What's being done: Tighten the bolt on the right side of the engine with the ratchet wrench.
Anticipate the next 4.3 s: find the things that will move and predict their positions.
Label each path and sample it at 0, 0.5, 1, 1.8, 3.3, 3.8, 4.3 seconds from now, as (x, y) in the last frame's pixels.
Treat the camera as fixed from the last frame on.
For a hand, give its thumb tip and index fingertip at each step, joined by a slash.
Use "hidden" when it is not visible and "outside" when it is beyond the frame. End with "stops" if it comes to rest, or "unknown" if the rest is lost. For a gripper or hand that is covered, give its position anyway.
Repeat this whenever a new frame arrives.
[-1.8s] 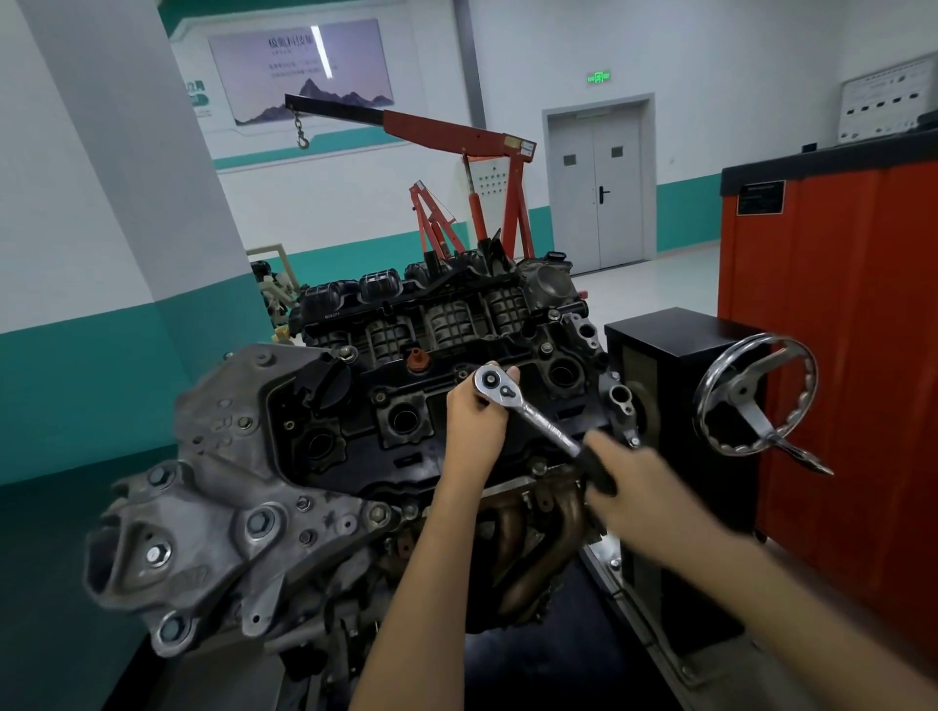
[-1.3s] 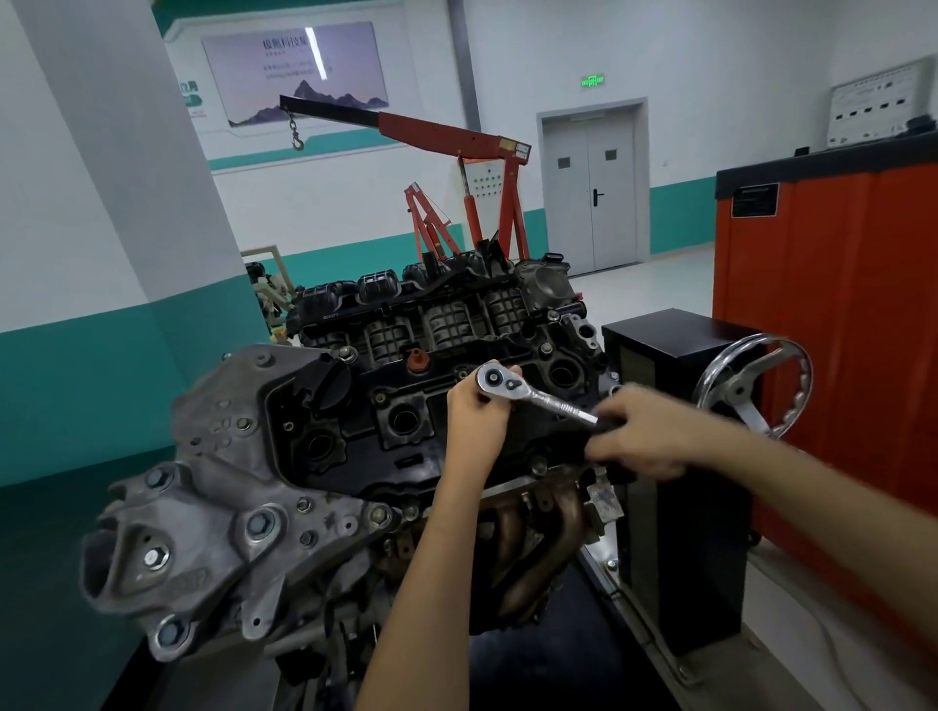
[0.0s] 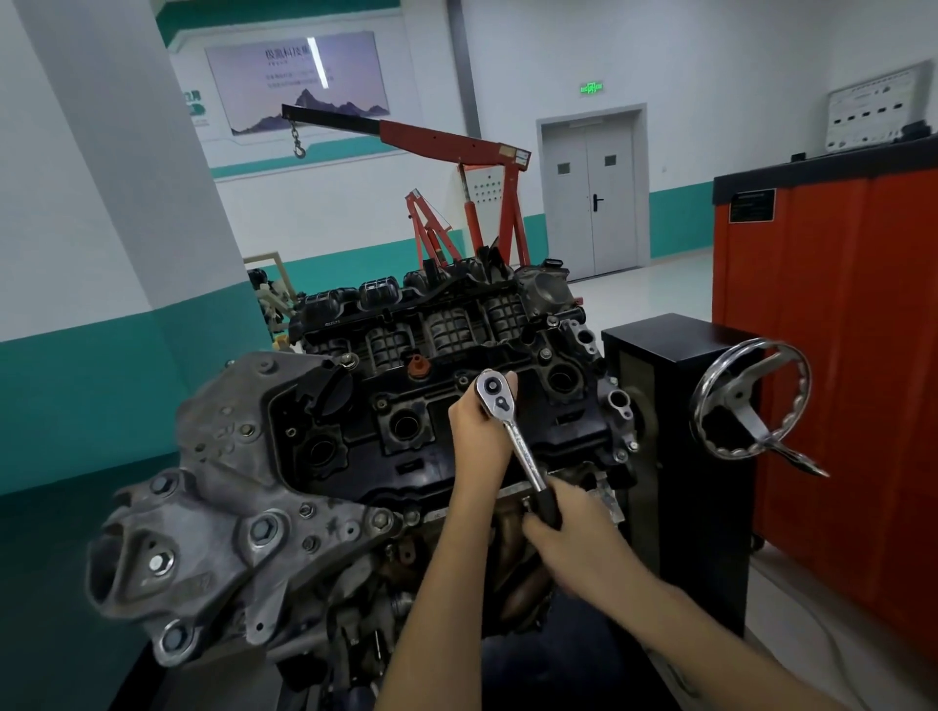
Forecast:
chrome ratchet wrench with black grip: (520, 446) (542, 435) (557, 407) (559, 399) (561, 398) (510, 454) (540, 437)
left hand: (513, 375)/(500, 409) (521, 374)/(516, 404) (517, 379)/(523, 404) (507, 385)/(523, 400) (524, 379)/(520, 407) (517, 376)/(494, 401) (516, 375)/(502, 403)
right hand: (526, 518)/(536, 525) (562, 493)/(576, 497) (596, 443)/(598, 439) (599, 423)/(611, 416) (606, 423)/(603, 418) (506, 530)/(504, 522) (564, 504)/(577, 497)

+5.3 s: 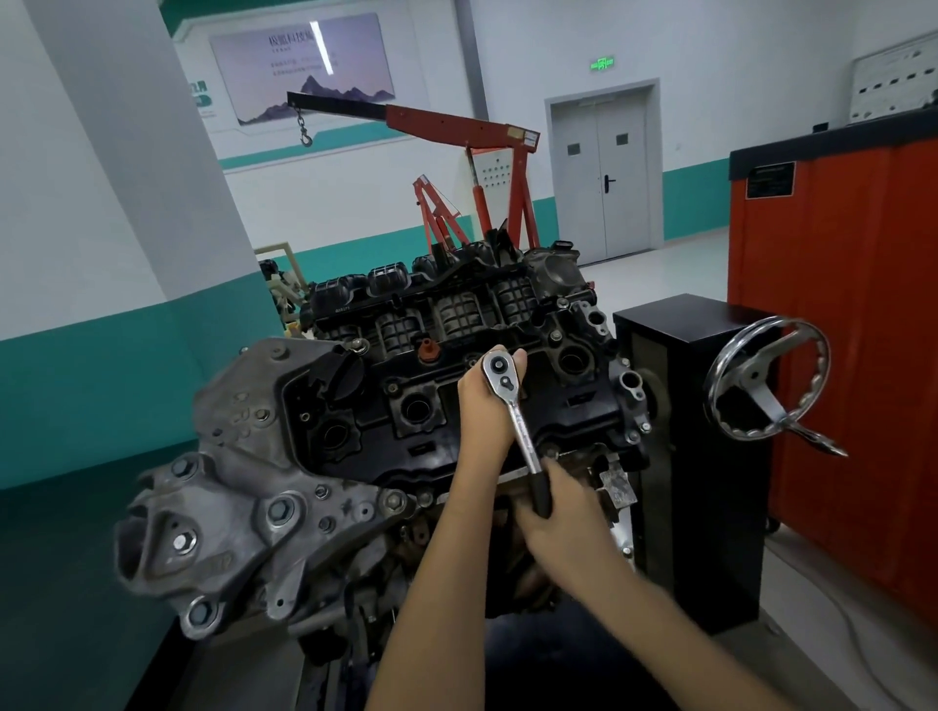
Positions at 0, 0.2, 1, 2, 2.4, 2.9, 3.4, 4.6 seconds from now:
chrome ratchet wrench with black grip: (520, 430) (569, 390) (568, 387) (517, 432) (571, 380) (532, 430) (536, 427) (572, 383)
left hand: (522, 355)/(500, 381) (526, 357)/(510, 385) (525, 355)/(514, 383) (521, 355)/(503, 386) (519, 366)/(535, 378) (525, 359)/(509, 385) (527, 359)/(528, 389) (517, 370)/(541, 373)
right hand: (522, 507)/(520, 495) (619, 425)/(606, 416) (622, 418)/(606, 400) (509, 513)/(507, 504) (626, 405)/(620, 396) (540, 510)/(529, 489) (550, 504)/(550, 491) (626, 415)/(618, 399)

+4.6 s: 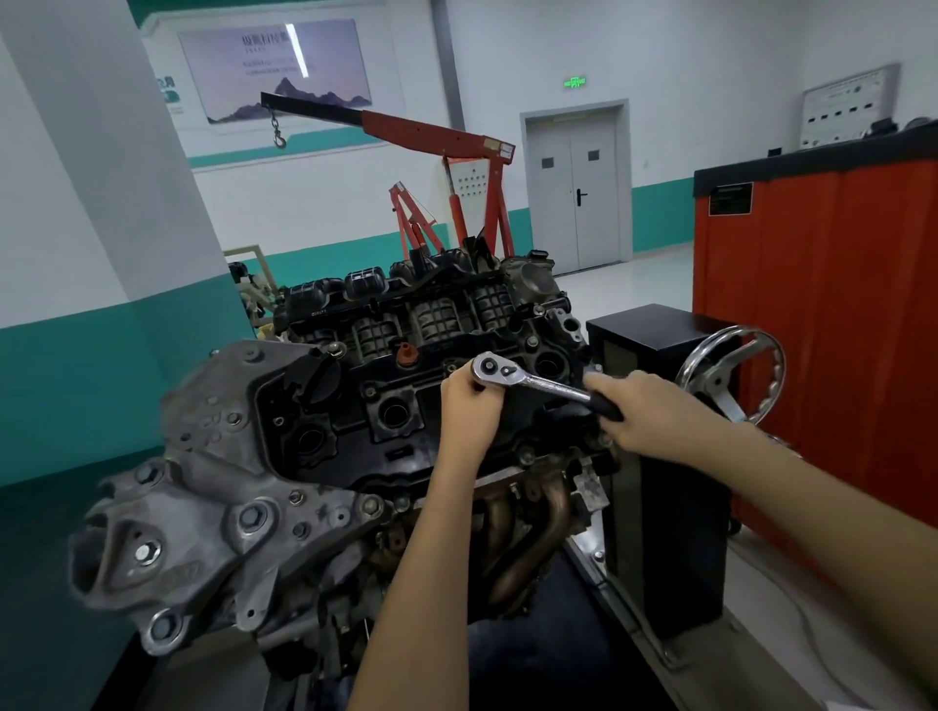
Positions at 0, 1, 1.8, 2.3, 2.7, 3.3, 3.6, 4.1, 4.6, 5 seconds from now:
chrome ratchet wrench with black grip: (548, 387) (499, 435) (494, 437) (539, 395) (517, 428) (493, 439) (552, 387) (493, 436) (528, 425) (545, 405)
left hand: (495, 374)/(518, 377) (503, 361)/(498, 391) (496, 370)/(487, 386) (493, 373)/(505, 385) (500, 367)/(487, 390) (499, 365)/(484, 387) (497, 375)/(515, 386) (497, 365)/(482, 387) (504, 371)/(516, 390) (501, 373)/(517, 385)
right hand: (599, 417)/(592, 402) (494, 516)/(495, 501) (483, 518)/(481, 503) (589, 428)/(584, 409) (538, 503)/(525, 478) (480, 518)/(477, 498) (601, 419)/(588, 405) (491, 516)/(487, 491) (554, 494)/(557, 479) (589, 461)/(567, 441)

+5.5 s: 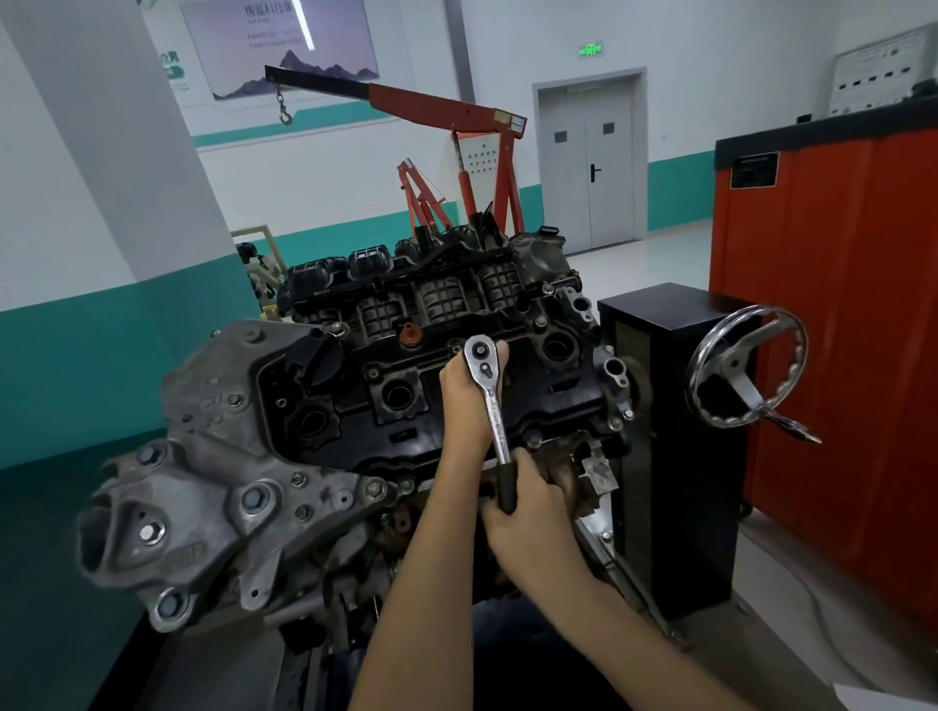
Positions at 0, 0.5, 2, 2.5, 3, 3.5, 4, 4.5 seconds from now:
chrome ratchet wrench with black grip: (495, 421) (544, 390) (540, 404) (562, 370) (510, 419) (537, 405) (559, 365) (504, 421)
left hand: (506, 344)/(487, 369) (503, 356)/(517, 366) (507, 354)/(522, 369) (502, 359)/(522, 367) (505, 354)/(505, 358) (508, 354)/(522, 367) (502, 356)/(520, 361) (504, 354)/(517, 377)
right hand: (482, 501)/(483, 485) (587, 445)/(588, 427) (572, 473)/(575, 459) (615, 408)/(599, 397) (509, 502)/(498, 476) (570, 470)/(569, 450) (612, 393)/(601, 380) (494, 500)/(491, 478)

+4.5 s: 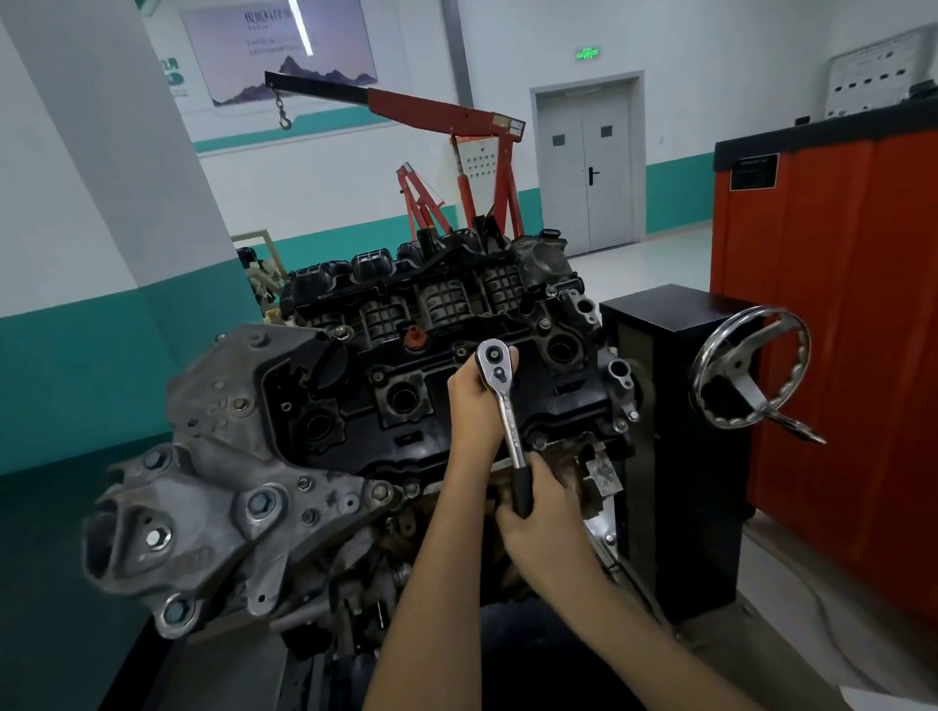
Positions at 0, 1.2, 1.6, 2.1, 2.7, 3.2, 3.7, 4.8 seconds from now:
chrome ratchet wrench with black grip: (510, 424) (547, 381) (534, 413) (525, 418) (550, 380) (562, 382) (505, 421) (554, 367)
left hand: (509, 356)/(523, 380) (508, 346)/(503, 373) (521, 345)/(503, 371) (517, 342)/(498, 372) (505, 345)/(506, 371) (517, 345)/(520, 371) (512, 343)/(492, 371) (501, 355)/(522, 364)
right hand: (501, 503)/(498, 481) (602, 416)/(597, 395) (556, 492)/(540, 458) (537, 496)/(534, 479) (602, 418)/(594, 401) (609, 434)/(589, 413) (501, 502)/(495, 478) (609, 386)/(596, 369)

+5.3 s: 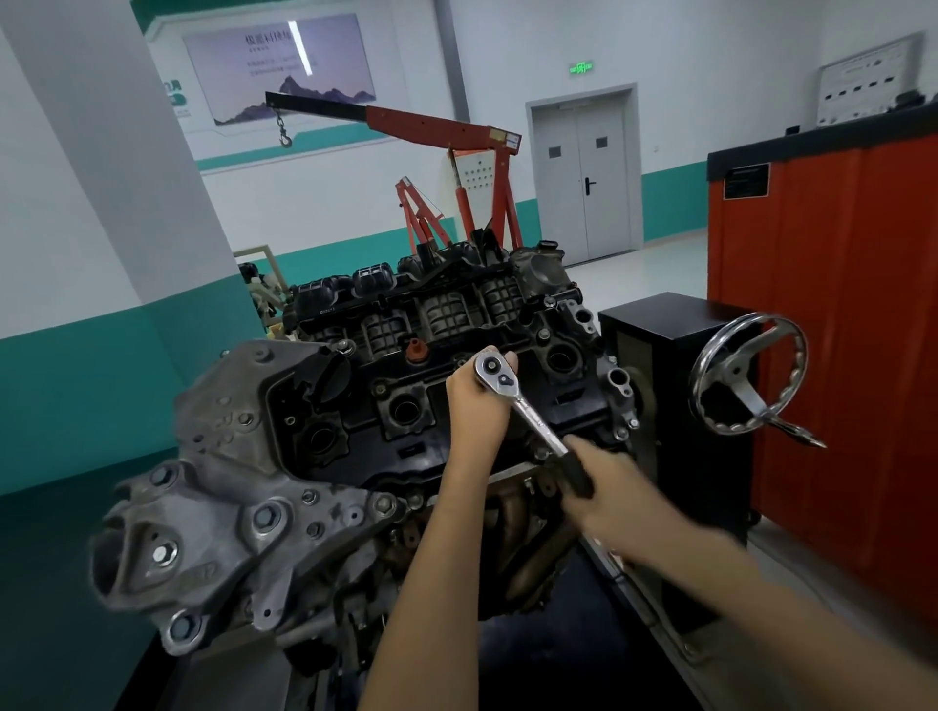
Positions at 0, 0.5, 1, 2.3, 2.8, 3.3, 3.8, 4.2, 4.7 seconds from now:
chrome ratchet wrench with black grip: (535, 422) (519, 434) (556, 384) (564, 396) (514, 434) (544, 416) (563, 377) (510, 432) (549, 397)
left hand: (514, 359)/(499, 385) (512, 364)/(507, 381) (506, 366)/(528, 371) (514, 365)/(526, 381) (516, 357)/(516, 384) (518, 351)/(510, 385) (512, 360)/(521, 379) (515, 354)/(494, 381) (509, 358)/(497, 385)
right hand: (568, 495)/(556, 474) (518, 517)/(513, 496) (609, 418)/(597, 396) (614, 444)/(591, 416) (513, 513)/(508, 486) (576, 485)/(573, 465) (617, 402)/(603, 377) (501, 514)/(505, 476) (600, 441)/(589, 416)

